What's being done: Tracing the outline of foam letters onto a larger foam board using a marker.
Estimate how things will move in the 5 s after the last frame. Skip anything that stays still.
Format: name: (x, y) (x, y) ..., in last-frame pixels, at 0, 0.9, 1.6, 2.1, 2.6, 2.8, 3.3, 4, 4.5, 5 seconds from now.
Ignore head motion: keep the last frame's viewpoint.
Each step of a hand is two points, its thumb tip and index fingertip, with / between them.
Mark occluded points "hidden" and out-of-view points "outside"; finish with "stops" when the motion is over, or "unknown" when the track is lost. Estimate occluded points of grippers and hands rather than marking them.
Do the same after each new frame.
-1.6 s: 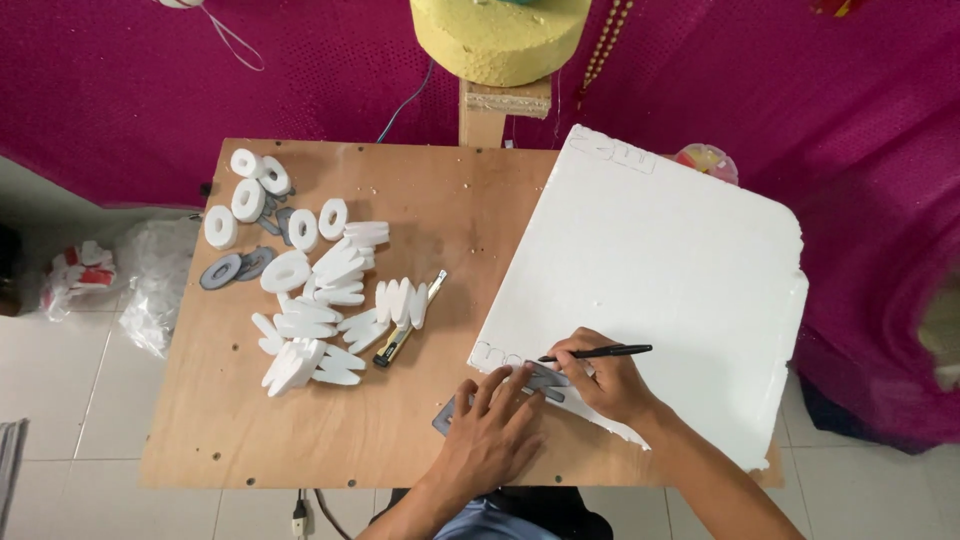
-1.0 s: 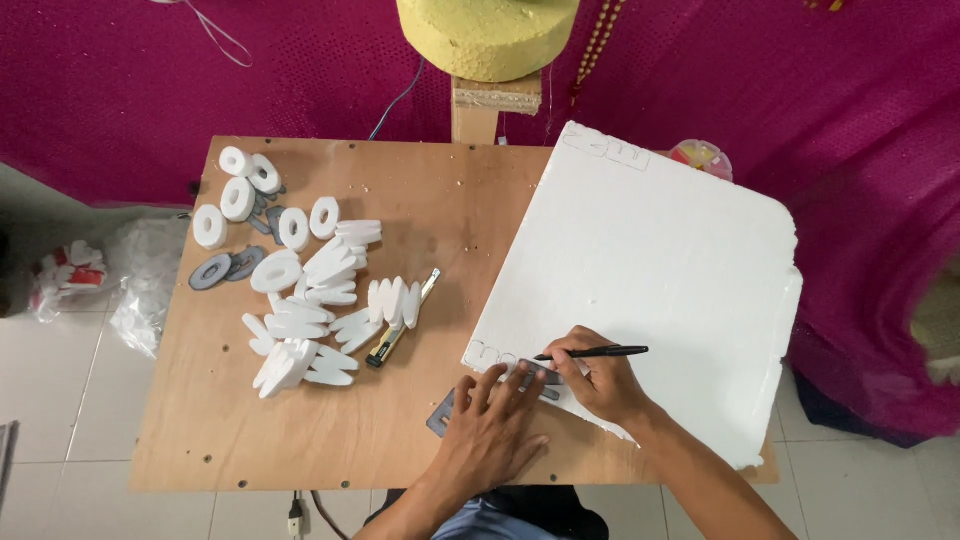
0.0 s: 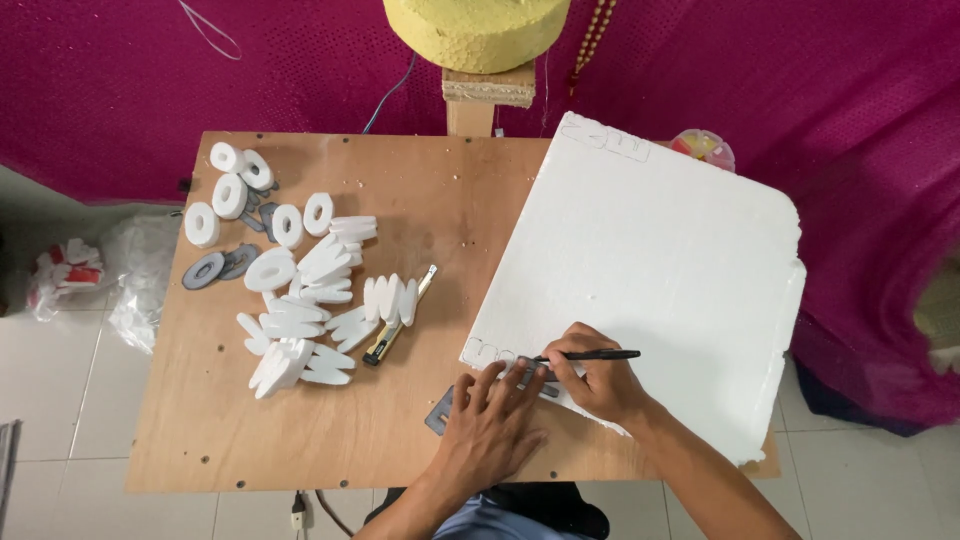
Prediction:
black marker pen: (586, 355) (587, 355) (612, 355) (607, 362) (605, 368) (604, 371) (609, 366) (610, 367) stops
left hand: (550, 431)/(543, 371) (551, 430)/(542, 372) (560, 436)/(546, 372) (565, 444)/(550, 375) (563, 442)/(549, 374) (563, 442)/(550, 374) (564, 441)/(550, 374) (565, 439)/(550, 375) (566, 444)/(550, 375) (566, 448)/(551, 374)
right hand: (553, 354)/(546, 362) (558, 353)/(555, 368) (575, 353)/(563, 355) (572, 359)/(565, 367) (567, 363)/(562, 369) (567, 364)/(560, 371) (575, 363)/(569, 372) (577, 362)/(574, 375) (585, 360)/(574, 363) (579, 362)/(569, 364)

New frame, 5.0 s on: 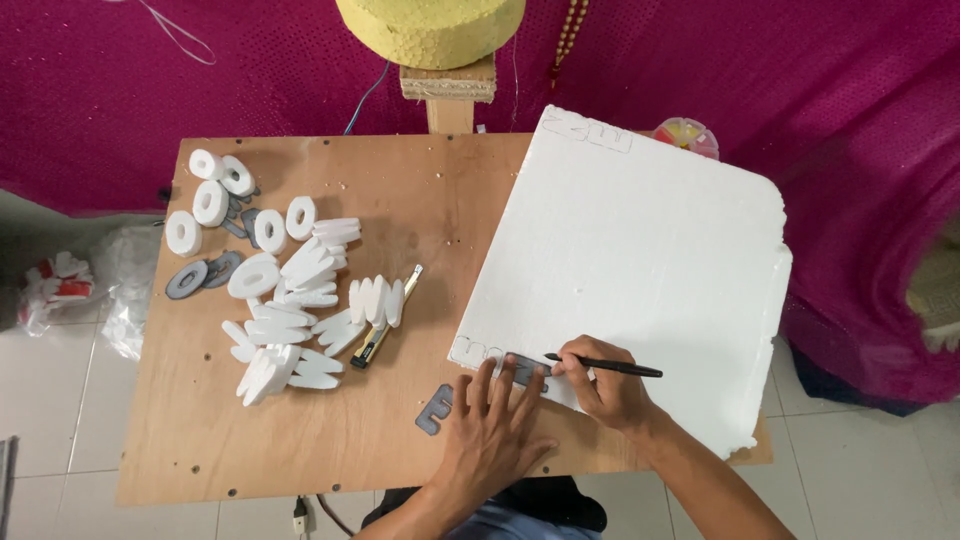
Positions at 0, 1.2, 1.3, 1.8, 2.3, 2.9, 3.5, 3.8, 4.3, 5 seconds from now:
black marker pen: (605, 364) (595, 360) (595, 360) (595, 360) (600, 357) (594, 359) (599, 356) (607, 369) (593, 370) (585, 374)
right hand: (568, 357)/(559, 360) (566, 357)/(565, 366) (567, 357)/(566, 368) (567, 357)/(567, 369) (569, 357)/(569, 371) (565, 359)/(567, 373) (570, 356)/(569, 371) (571, 361)/(561, 356) (562, 363)/(556, 362) (548, 377)/(548, 382)

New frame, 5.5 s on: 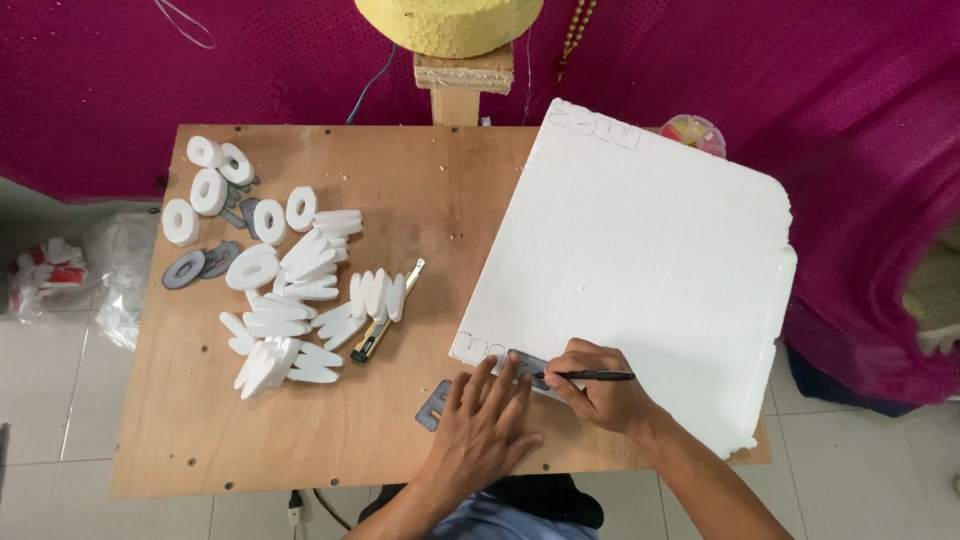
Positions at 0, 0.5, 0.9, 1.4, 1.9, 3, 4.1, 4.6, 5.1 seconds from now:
black marker pen: (585, 375) (586, 375) (586, 375) (587, 374) (588, 374) (589, 373) (596, 365) stops
right hand: (548, 377)/(548, 379) (548, 377)/(548, 379) (550, 375)/(549, 379) (551, 374)/(550, 378) (552, 373)/(552, 377) (555, 369)/(557, 376) (564, 362)/(565, 371) stops

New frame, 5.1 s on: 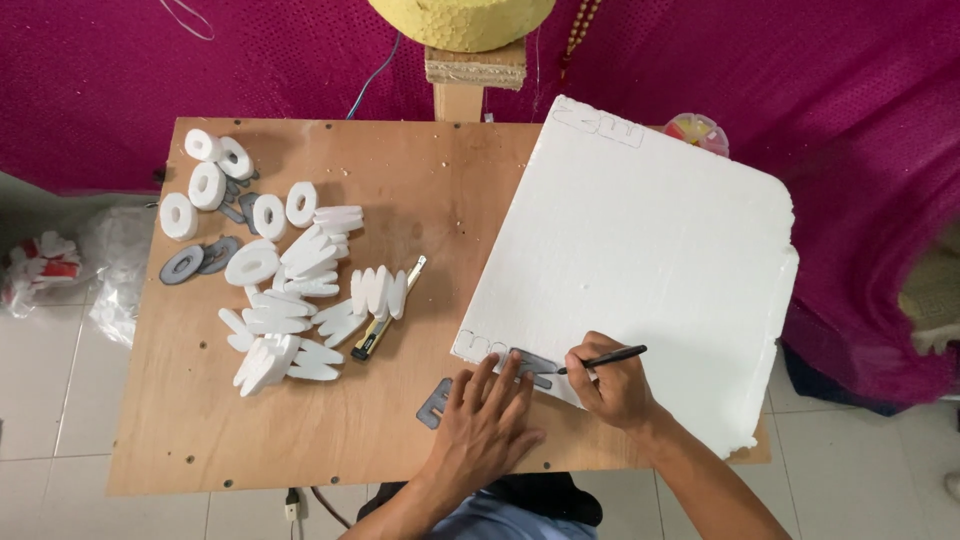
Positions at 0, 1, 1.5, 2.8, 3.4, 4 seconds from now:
right hand: (569, 357)/(574, 372) (570, 362)/(566, 372) (554, 371)/(552, 376) stops

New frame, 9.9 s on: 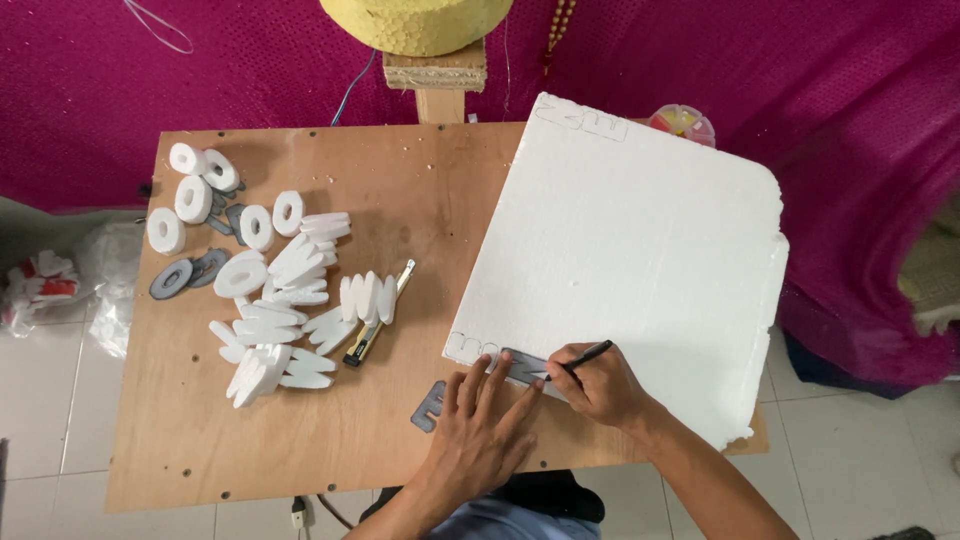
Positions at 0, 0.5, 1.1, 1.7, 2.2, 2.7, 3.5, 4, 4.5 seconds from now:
black marker pen: (578, 360) (578, 361) (576, 365) (578, 362) (601, 364) (583, 387) (582, 370) (565, 377) (563, 386)
left hand: (537, 433)/(541, 381) (536, 433)/(541, 380) (535, 436)/(540, 380) (535, 437)/(540, 381) (542, 446)/(539, 382) (510, 399)/(519, 368) (501, 360)/(513, 366) (508, 359)/(517, 368) (511, 364)/(514, 371)
right hand: (551, 365)/(555, 376) (550, 365)/(557, 376) (546, 371)/(553, 381) (550, 365)/(556, 377) (565, 361)/(557, 361) (551, 371)/(545, 367) (544, 367)/(533, 366) (523, 377)/(522, 377) (518, 381)/(517, 382)

